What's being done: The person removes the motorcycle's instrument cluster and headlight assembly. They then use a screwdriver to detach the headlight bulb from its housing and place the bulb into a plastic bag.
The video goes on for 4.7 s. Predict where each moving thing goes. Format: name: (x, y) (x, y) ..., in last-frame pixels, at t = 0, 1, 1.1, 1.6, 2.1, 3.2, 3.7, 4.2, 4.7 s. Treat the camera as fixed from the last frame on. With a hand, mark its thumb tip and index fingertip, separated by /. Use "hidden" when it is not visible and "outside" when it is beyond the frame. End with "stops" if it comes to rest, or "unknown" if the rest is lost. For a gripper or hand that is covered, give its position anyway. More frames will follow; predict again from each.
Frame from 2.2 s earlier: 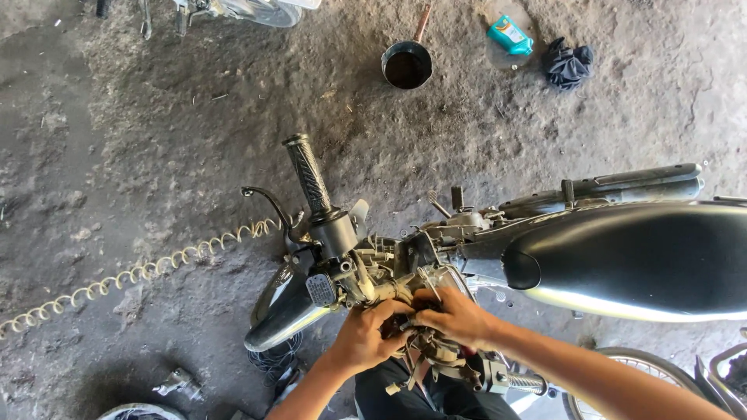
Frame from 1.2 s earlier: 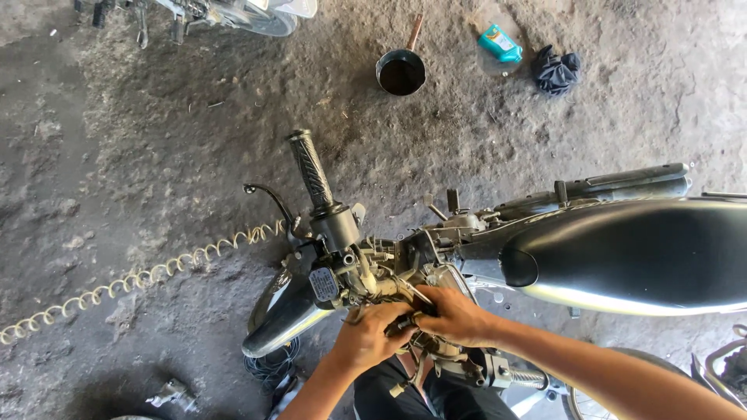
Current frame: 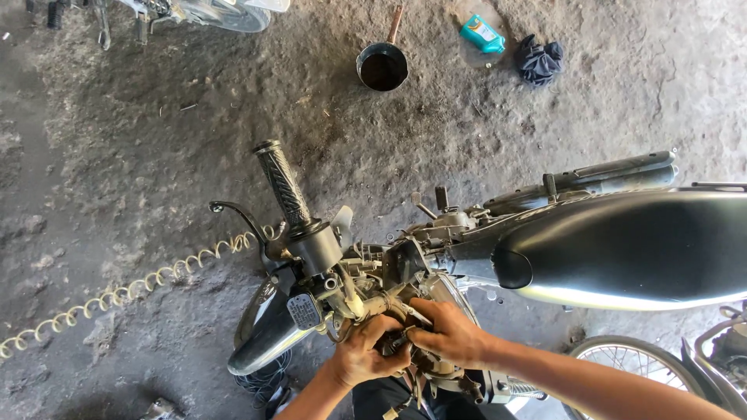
red-handled screwdriver: (439, 329) (441, 310) (444, 309) (444, 300) (444, 292) (444, 328) (436, 338) stops
dusty wiring harness with connectors: (403, 341) (400, 338) (404, 339) (407, 341) (412, 341) (417, 348) (407, 356) (406, 363) (409, 364)
left hand: (406, 345)/(399, 329) (399, 358)/(384, 331) (411, 358)/(396, 338) (394, 355)/(398, 349) (391, 357)/(395, 354) (386, 354)/(391, 348) (385, 356)/(394, 344) (389, 357)/(400, 349) (397, 361)/(404, 356)
right hand: (414, 337)/(407, 325) (417, 315)/(406, 309) (417, 312)/(406, 307) (417, 308)/(418, 302) (425, 315)/(417, 304) (430, 333)/(416, 327) (429, 346)/(418, 338) (429, 354)/(422, 343) (428, 357)/(421, 345)

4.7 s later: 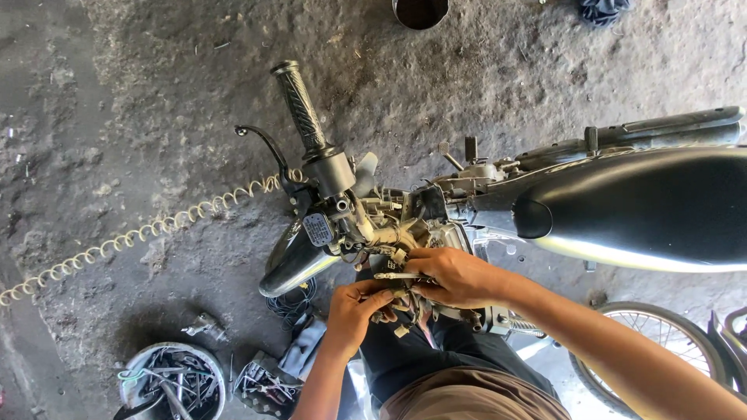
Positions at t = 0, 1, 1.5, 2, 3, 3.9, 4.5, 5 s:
red-handled screwdriver: (427, 276) (429, 289) (428, 284) (429, 279) (462, 312) (457, 339) stops
right hand: (418, 291)/(413, 280) (423, 304)/(406, 286) (417, 295)/(405, 283) (415, 293)/(411, 285) (429, 311)/(428, 286) (432, 343)/(422, 295) stops

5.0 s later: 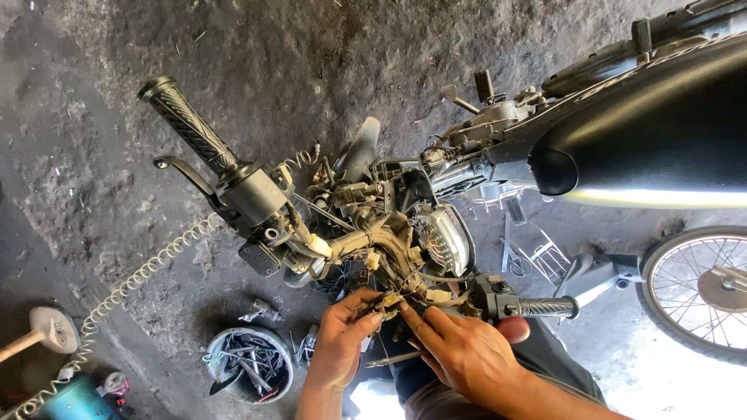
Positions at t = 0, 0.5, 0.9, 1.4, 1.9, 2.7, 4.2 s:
red-handled screwdriver: (444, 349) (443, 345) (444, 344) (444, 342) (444, 340) (443, 333) (446, 327)
dusty wiring harness with connectors: (390, 302) (389, 300) (390, 300) (385, 297) (382, 294) (380, 289) (376, 286)
left hand: (378, 316)/(386, 298) (367, 313)/(382, 298) (361, 312)/(382, 291) (355, 298)/(358, 268) (352, 289)/(355, 266) (353, 284)/(360, 263) (360, 306)/(356, 275)
right hand: (422, 354)/(404, 305) (422, 352)/(404, 303) (424, 351)/(405, 305) (425, 354)/(402, 318) (428, 349)/(399, 319) (423, 343)/(397, 312) (425, 339)/(398, 306)

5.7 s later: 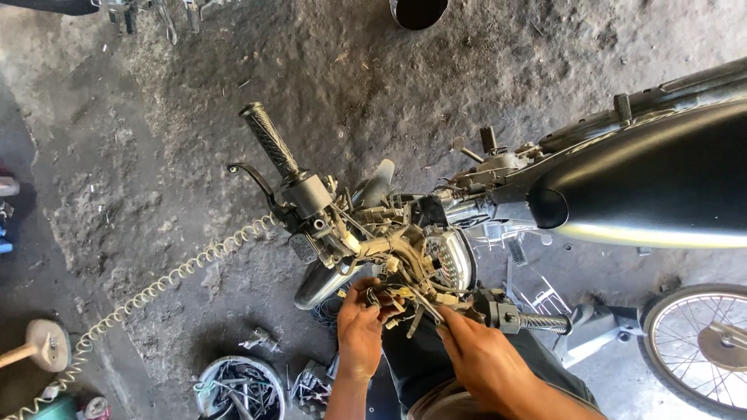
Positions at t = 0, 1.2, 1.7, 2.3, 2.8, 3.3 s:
red-handled screwdriver: (448, 325) (358, 380) (361, 330) (363, 291) (274, 288) (280, 332)
left hand: (375, 308)/(378, 279) (341, 377)/(350, 361) (380, 315)/(386, 312) (330, 323)/(337, 314) (271, 306)/(269, 293) (276, 339)/(275, 332)

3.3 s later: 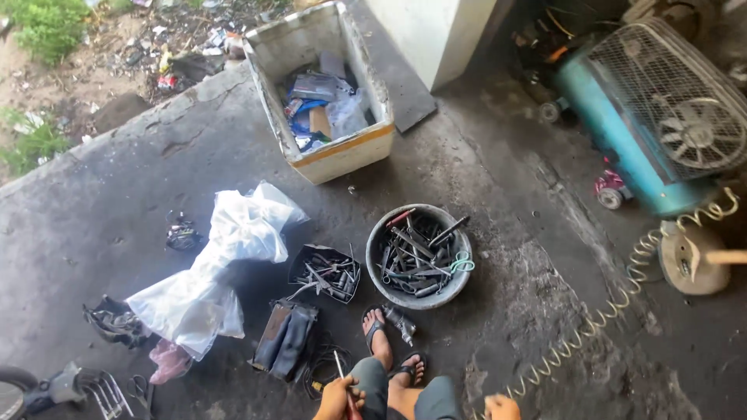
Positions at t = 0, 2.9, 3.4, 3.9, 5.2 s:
dark-handled pliers: hidden (54, 307) (61, 268) hidden outside
right hand: (480, 402)/(477, 405) (95, 294)/(82, 308) (110, 301)/(123, 300) unknown

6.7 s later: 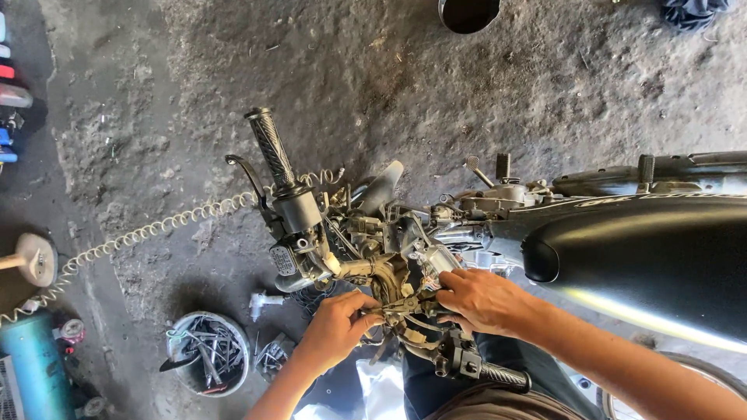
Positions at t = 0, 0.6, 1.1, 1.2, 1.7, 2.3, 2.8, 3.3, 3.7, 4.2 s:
dark-handled pliers: (430, 303) (428, 314) (427, 320) (426, 319) (428, 318) (426, 326) (455, 337) (459, 328) (460, 338) (513, 302)
dusty wiring harness with connectors: (391, 308) (385, 314) (380, 312) (378, 309) (376, 303) (374, 302) (358, 318) (345, 308) stops
instrument cluster and headlight assembly: (439, 266) (439, 266) (439, 266) (439, 266) (439, 266) (439, 266) (439, 266) (439, 266) (431, 271) (414, 308)
left hand: (381, 319)/(376, 308) (374, 322)/(373, 309) (371, 318)/(366, 312) (371, 316)/(365, 310) (369, 314)/(362, 308) (367, 316)/(362, 309) (341, 336)/(339, 330) (303, 340)/(304, 336) (401, 315)/(389, 290) (384, 340)/(384, 334)
right hand: (447, 321)/(451, 300) (448, 329)/(449, 309) (446, 331)/(448, 314) (445, 331)/(447, 314) (447, 335)/(448, 317) (448, 341)/(450, 323) (473, 356)/(478, 342) (469, 352)/(478, 338) (464, 357)/(475, 345) (504, 321)/(511, 311)

